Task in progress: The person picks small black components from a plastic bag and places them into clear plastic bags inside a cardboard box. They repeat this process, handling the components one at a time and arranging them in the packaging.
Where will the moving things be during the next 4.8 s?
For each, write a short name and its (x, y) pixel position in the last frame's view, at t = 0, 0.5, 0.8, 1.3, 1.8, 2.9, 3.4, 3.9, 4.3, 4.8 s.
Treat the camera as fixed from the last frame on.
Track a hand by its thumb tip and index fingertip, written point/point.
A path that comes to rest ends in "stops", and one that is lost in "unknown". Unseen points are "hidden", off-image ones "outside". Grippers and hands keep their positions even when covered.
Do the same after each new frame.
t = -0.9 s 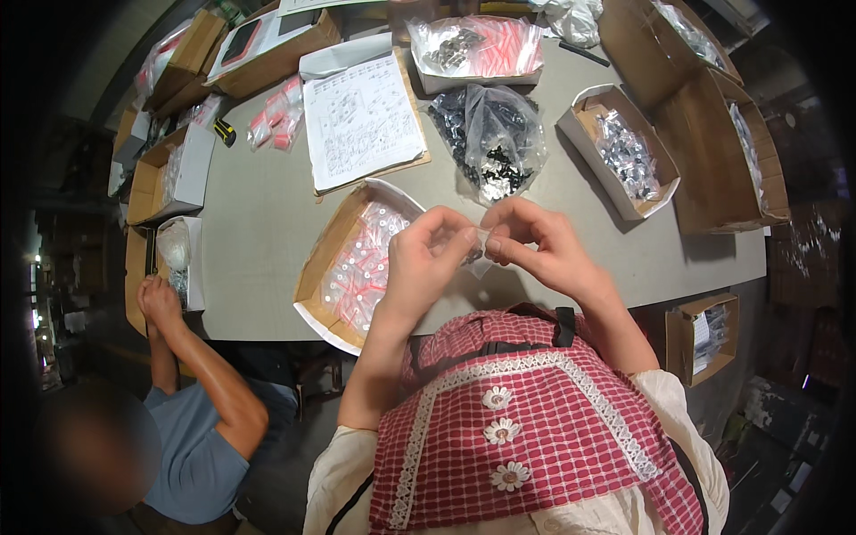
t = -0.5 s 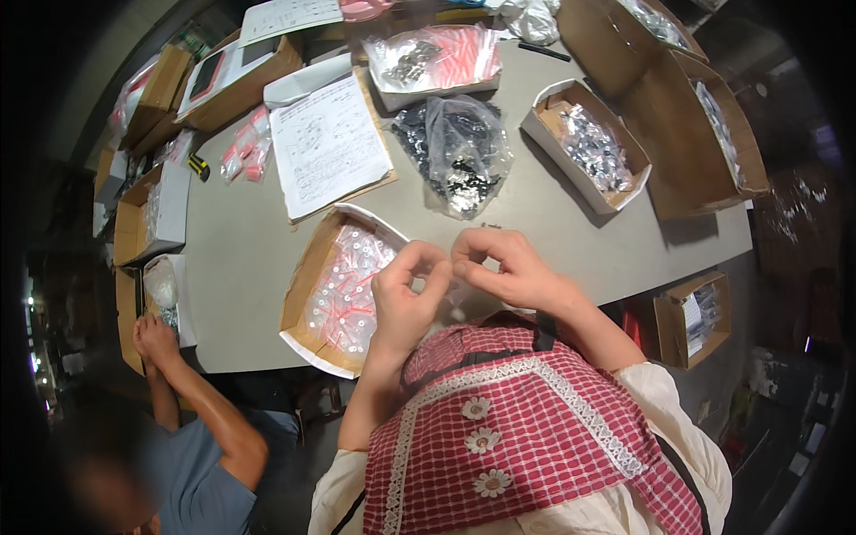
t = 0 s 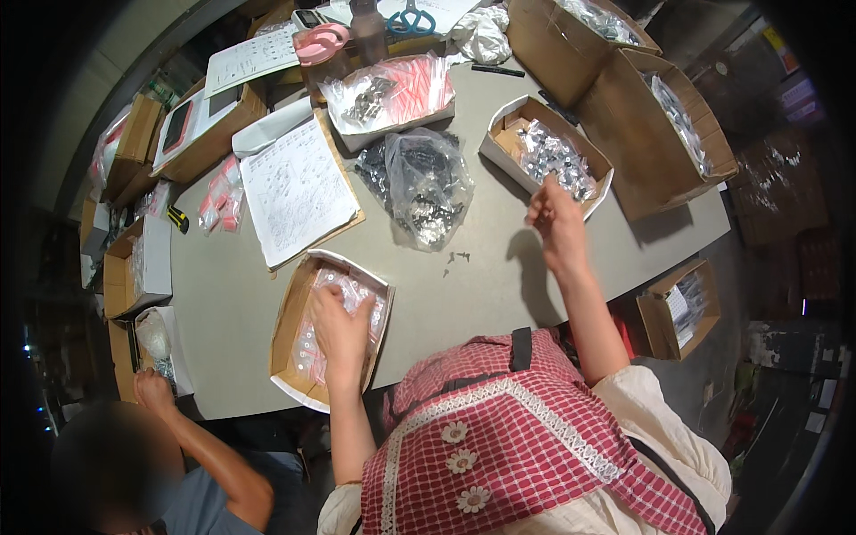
small clear zip bag: hidden (358, 299) (366, 297) (391, 300) (423, 298) (429, 289) (427, 291) (406, 294) hidden hidden
left hand: (356, 296)/(335, 289) (347, 291)/(356, 288) (358, 296)/(359, 283) (389, 299)/(385, 296) (415, 300)/(413, 307) (430, 303)/(411, 283) (428, 298)/(426, 294) (401, 300)/(374, 278) (444, 321)/(431, 323) (464, 313)/(444, 322)
right hand: (546, 181)/(540, 197) (412, 286)/(412, 269) (379, 291)/(375, 271) (407, 297)/(407, 291) (424, 306)/(443, 300) (443, 277)/(442, 267) (436, 298)/(441, 285) (449, 281)/(435, 270) (458, 334)/(441, 329) (472, 260)/(472, 254)

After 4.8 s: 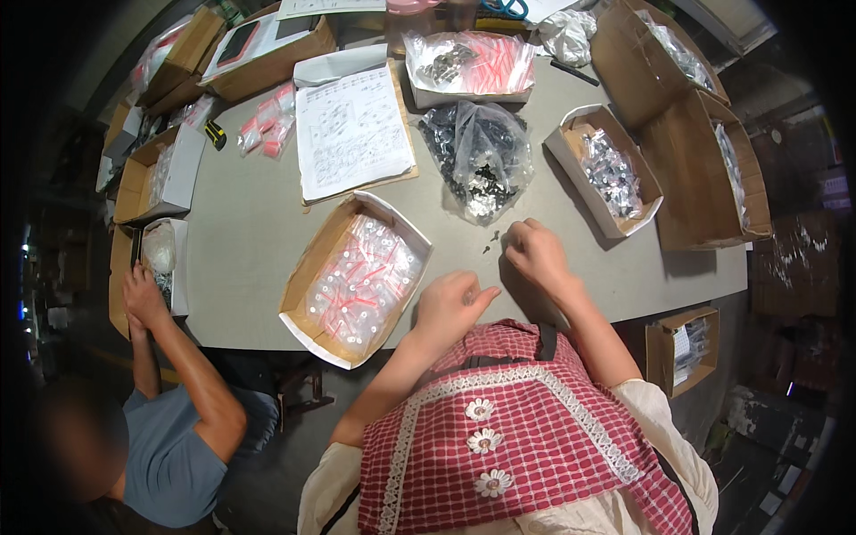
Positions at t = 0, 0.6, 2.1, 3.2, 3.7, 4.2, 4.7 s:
small clear zip bag: hidden hidden hidden (367, 256) (455, 268) (498, 247) (469, 250)
left hand: (494, 293)/(472, 298) (495, 285)/(475, 293) (497, 285)/(493, 282) (377, 249)/(368, 252) (440, 251)/(442, 252) (408, 241)/(413, 234) (396, 249)/(395, 232)
right hand: (511, 244)/(511, 238) (504, 242)/(497, 230) (514, 291)/(517, 287) (617, 219)/(608, 206) (474, 269)/(467, 227) (485, 255)/(486, 251) (463, 265)/(462, 243)

